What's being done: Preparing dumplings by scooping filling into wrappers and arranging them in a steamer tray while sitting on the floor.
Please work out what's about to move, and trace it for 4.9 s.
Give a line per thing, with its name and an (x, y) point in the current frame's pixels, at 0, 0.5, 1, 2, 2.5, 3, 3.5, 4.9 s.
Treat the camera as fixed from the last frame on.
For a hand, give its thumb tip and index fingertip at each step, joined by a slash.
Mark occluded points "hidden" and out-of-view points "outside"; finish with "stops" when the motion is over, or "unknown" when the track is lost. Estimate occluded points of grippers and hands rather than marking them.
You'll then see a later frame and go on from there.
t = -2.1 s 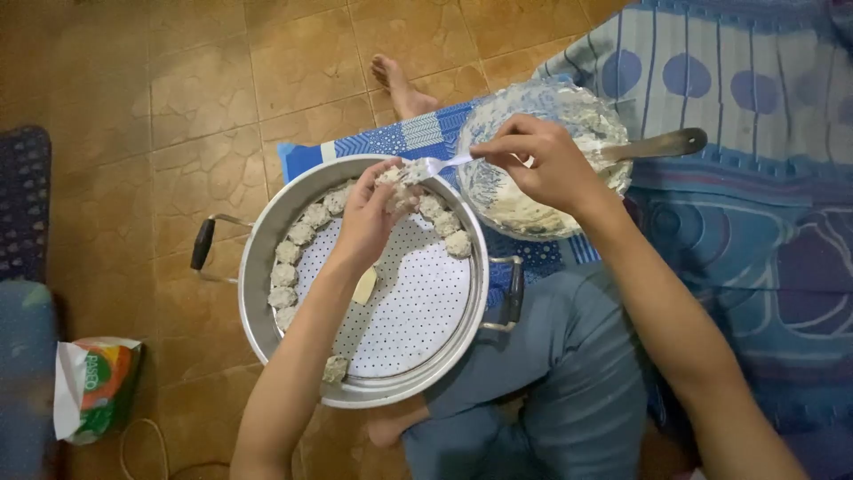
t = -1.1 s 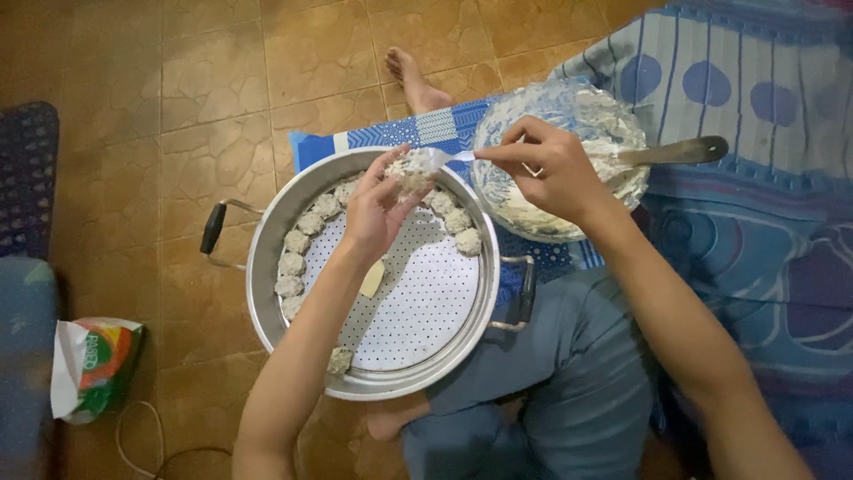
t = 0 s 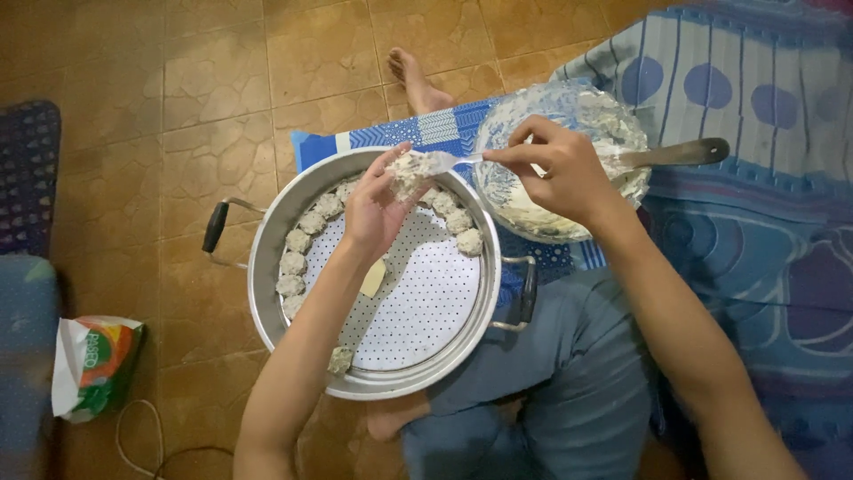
dumpling with white filling: (408, 175) (404, 174) (405, 176) (402, 178) (404, 178) (405, 177) (403, 179) (389, 172)
left hand: (391, 172)/(406, 140) (381, 163)/(405, 138) (378, 159)/(409, 142) (393, 169)/(403, 155) (391, 170)/(405, 152) (388, 167)/(406, 150) (377, 159)/(407, 148) (354, 155)/(367, 136)

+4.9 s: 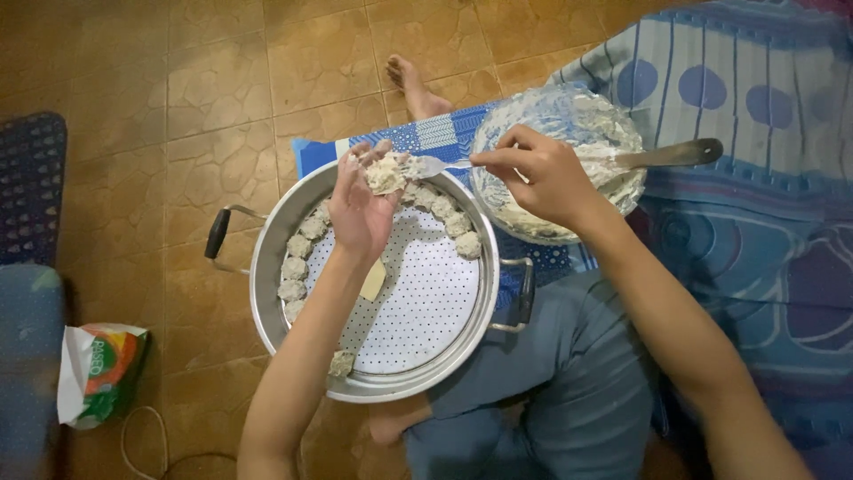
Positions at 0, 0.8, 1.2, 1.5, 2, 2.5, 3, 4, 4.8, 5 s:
white plastic fork: (453, 165) (531, 178) (562, 184) (542, 191) (546, 192) (546, 161) (459, 165) (454, 169) (455, 156) (456, 145)
left hand: (350, 161)/(364, 142) (384, 184)/(380, 157) (392, 179)/(381, 153) (392, 180)/(382, 153) (391, 180)/(384, 153) (392, 178)/(386, 152) (377, 168)/(389, 146) (398, 177)/(391, 148) (389, 171)/(377, 142) (391, 174)/(377, 142)
right hand: (493, 158)/(473, 161) (602, 132)/(602, 143) (584, 141)/(579, 158) (568, 157)/(570, 169) (569, 168)/(574, 176) (566, 152)/(570, 157) (488, 164)/(477, 162) (489, 162)/(472, 161) (489, 154)/(475, 148) (493, 148)/(476, 143)

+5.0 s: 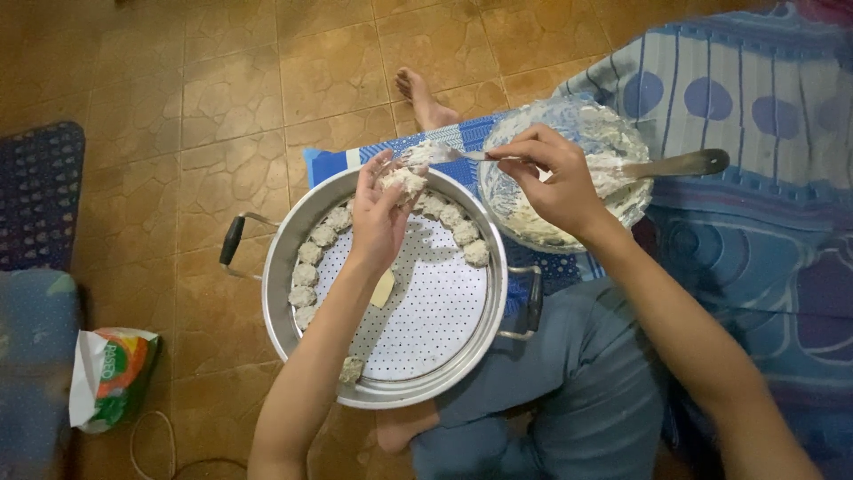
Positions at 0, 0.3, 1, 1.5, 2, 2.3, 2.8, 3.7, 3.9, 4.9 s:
white plastic fork: (467, 155) (475, 164) (470, 169) (476, 168) (471, 170) (463, 173) (453, 181) (458, 176) (465, 164) (460, 174)
left hand: (401, 182)/(389, 151) (400, 184)/(388, 147) (403, 189)/(394, 147) (404, 187)/(390, 146) (403, 188)/(388, 144) (399, 188)/(382, 143) (394, 189)/(377, 145) (392, 181)/(379, 141) (385, 182)/(371, 144) (366, 178)/(382, 144)
right hand: (502, 158)/(486, 153) (508, 162)/(496, 158) (503, 168)/(491, 168) (509, 163)/(498, 162) (503, 165)/(492, 164) (498, 169)/(485, 169) (490, 174)/(474, 174) (494, 171)/(481, 173) (500, 164)/(487, 158) (501, 167)/(482, 174)

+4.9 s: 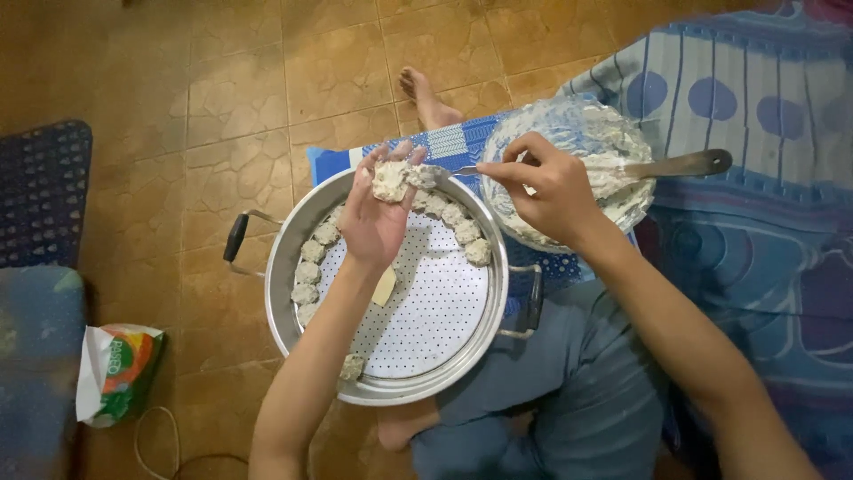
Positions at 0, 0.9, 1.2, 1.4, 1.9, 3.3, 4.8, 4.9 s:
white plastic fork: (460, 172) (432, 154) (421, 149) (428, 154) (423, 169) (440, 152) stops
dumpling with white filling: (391, 180) (375, 173) (363, 174) (363, 172) (360, 171) (370, 151) (373, 160) (373, 162)
left hand: (366, 176)/(382, 142) (339, 149)/(363, 144) (325, 154)/(348, 148) (325, 147)/(347, 134) (316, 147)/(350, 141) (309, 155)/(348, 138) (340, 151)/(364, 123) (340, 152)/(363, 125)
right hand: (501, 164)/(481, 171) (474, 153)/(449, 150) (465, 145)/(438, 143) (472, 155)/(441, 148) (465, 172)/(435, 166) (487, 154)/(458, 149) stops

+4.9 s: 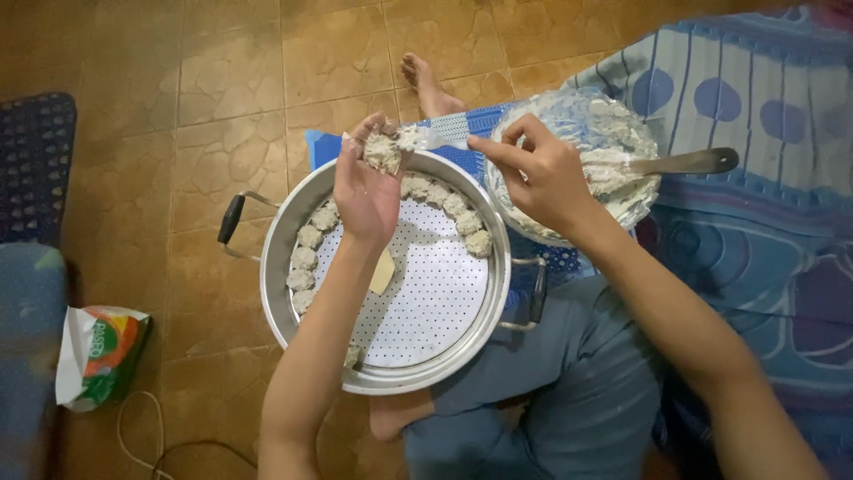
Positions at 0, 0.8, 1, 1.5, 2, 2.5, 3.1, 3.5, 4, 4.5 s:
white plastic fork: (450, 139) (458, 147) (461, 150) (453, 150) (455, 159) (463, 144) (454, 150) stops

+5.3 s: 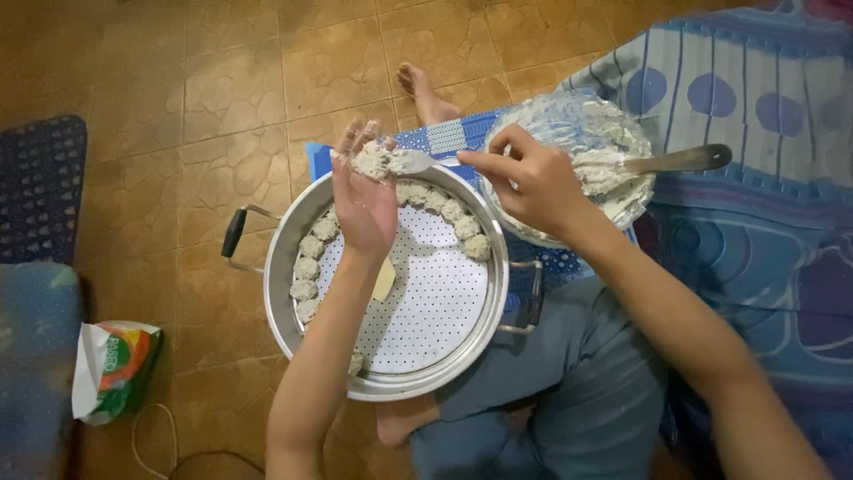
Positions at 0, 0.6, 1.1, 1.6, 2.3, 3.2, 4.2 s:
white plastic fork: (443, 161) (442, 164) (438, 174) (443, 172) (451, 147) (569, 158) (539, 189)
dumpling with white filling: (372, 160) (372, 155) (363, 154) (365, 154) (372, 156) (385, 169) (396, 173)
left hand: (332, 158)/(357, 120) (320, 167)/(345, 119) (309, 169)/(339, 122) (307, 173)/(339, 125) (329, 162)/(352, 132) (384, 161)/(382, 138) (397, 165)/(392, 144)
right hand: (485, 156)/(459, 157) (485, 160)/(463, 162) (479, 167)/(457, 169) (484, 165)/(460, 168) (496, 147)/(470, 145) (593, 149)/(597, 158) (561, 169)/(573, 174)

